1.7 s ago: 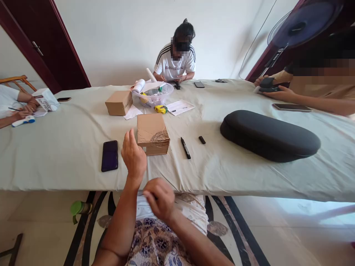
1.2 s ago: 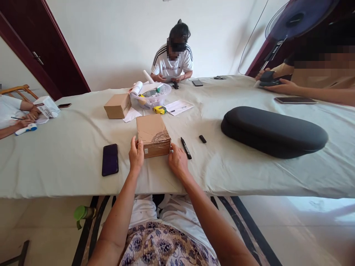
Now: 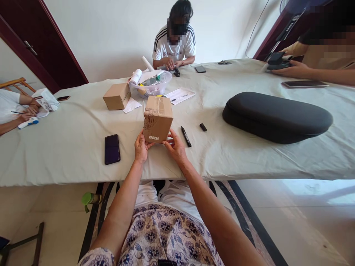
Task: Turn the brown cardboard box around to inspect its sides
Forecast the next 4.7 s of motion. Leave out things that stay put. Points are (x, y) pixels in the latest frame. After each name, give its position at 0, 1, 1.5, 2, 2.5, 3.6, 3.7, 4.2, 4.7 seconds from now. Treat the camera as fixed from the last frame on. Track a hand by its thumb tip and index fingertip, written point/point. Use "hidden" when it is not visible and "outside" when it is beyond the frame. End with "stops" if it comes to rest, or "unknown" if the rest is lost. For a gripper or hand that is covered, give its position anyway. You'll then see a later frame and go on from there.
brown cardboard box with printed round emblem: (158, 120) (163, 116) (166, 119) (156, 116) (154, 118) (160, 128) stops
left hand: (142, 134)/(145, 129) (161, 143)/(143, 126) (153, 140)/(144, 129) (156, 137)/(140, 126) (147, 130)/(146, 123) (146, 140)/(137, 134) (141, 139)/(134, 134) (144, 144)/(135, 135) (141, 141)/(133, 137)
right hand: (164, 141)/(168, 129) (162, 144)/(158, 138) (166, 141)/(168, 137) (168, 140)/(164, 135) (174, 139)/(171, 134) (184, 136)/(185, 130) (186, 135)/(183, 132) (180, 137)/(180, 131) (179, 138)/(184, 131)

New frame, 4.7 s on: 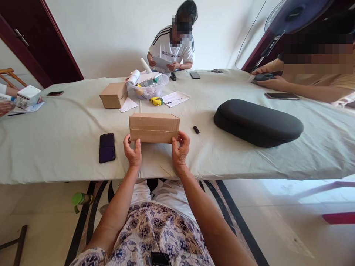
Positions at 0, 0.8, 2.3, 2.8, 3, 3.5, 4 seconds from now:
black marker pen: (185, 135) (185, 135) (185, 135) (185, 135) (180, 133) (190, 130) (192, 133)
left hand: (138, 139)/(129, 136) (141, 140)/(126, 134) (134, 141)/(130, 136) (131, 143)/(130, 141) (132, 143)/(131, 142) (133, 144)/(133, 142) (134, 142)/(131, 138)
right hand: (174, 139)/(178, 132) (174, 139)/(176, 132) (169, 139)/(172, 134) (174, 140)/(171, 138) (175, 144)/(174, 141) (186, 139)/(183, 132) (169, 147)/(168, 139)

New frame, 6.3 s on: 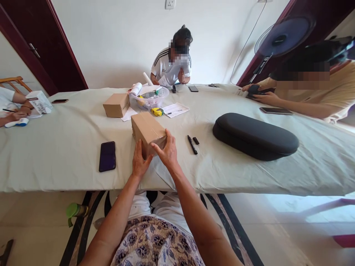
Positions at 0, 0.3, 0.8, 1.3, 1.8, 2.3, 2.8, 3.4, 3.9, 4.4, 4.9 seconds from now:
brown cardboard box with printed round emblem: (149, 134) (152, 137) (145, 137) (146, 136) (150, 134) (151, 135) (151, 132) (148, 132) (153, 132) (156, 133) (157, 134)
left hand: (152, 153)/(141, 141) (151, 153)/(139, 142) (143, 149)/(137, 143) (140, 149)/(136, 143) (151, 153)/(142, 144) (156, 157)/(139, 142) (154, 156)/(140, 144) stops
right hand: (151, 142)/(164, 129) (156, 144)/(163, 141) (157, 151)/(158, 143) (158, 158)/(159, 148) (159, 157)/(164, 146) (160, 156)/(164, 146) (161, 156)/(163, 146) (160, 158)/(163, 144) (161, 156)/(162, 148) (161, 155)/(161, 152) (162, 154)/(163, 157)

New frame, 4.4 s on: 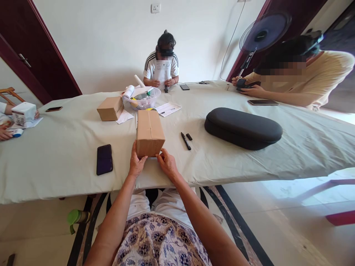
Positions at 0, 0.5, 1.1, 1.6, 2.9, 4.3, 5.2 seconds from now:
left hand: (147, 156)/(135, 141) (148, 156)/(137, 141) (146, 154)/(137, 141) (148, 155)/(141, 142) (144, 151)/(132, 143) (143, 151)/(133, 145) (141, 150)/(134, 146)
right hand: (157, 154)/(156, 151) (157, 153)/(159, 156) (160, 151)/(166, 142) (152, 144)/(160, 135) (161, 153)/(159, 145) (161, 151)/(160, 146) (163, 150)/(161, 146)

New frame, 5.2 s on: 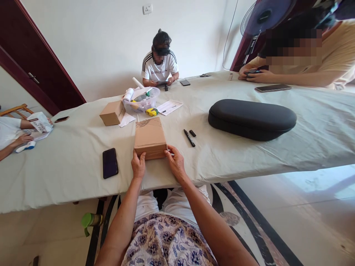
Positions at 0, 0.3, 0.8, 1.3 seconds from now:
right hand: (166, 150)/(165, 146) (166, 151)/(165, 148) (159, 153)/(167, 149) (165, 153)/(165, 149)

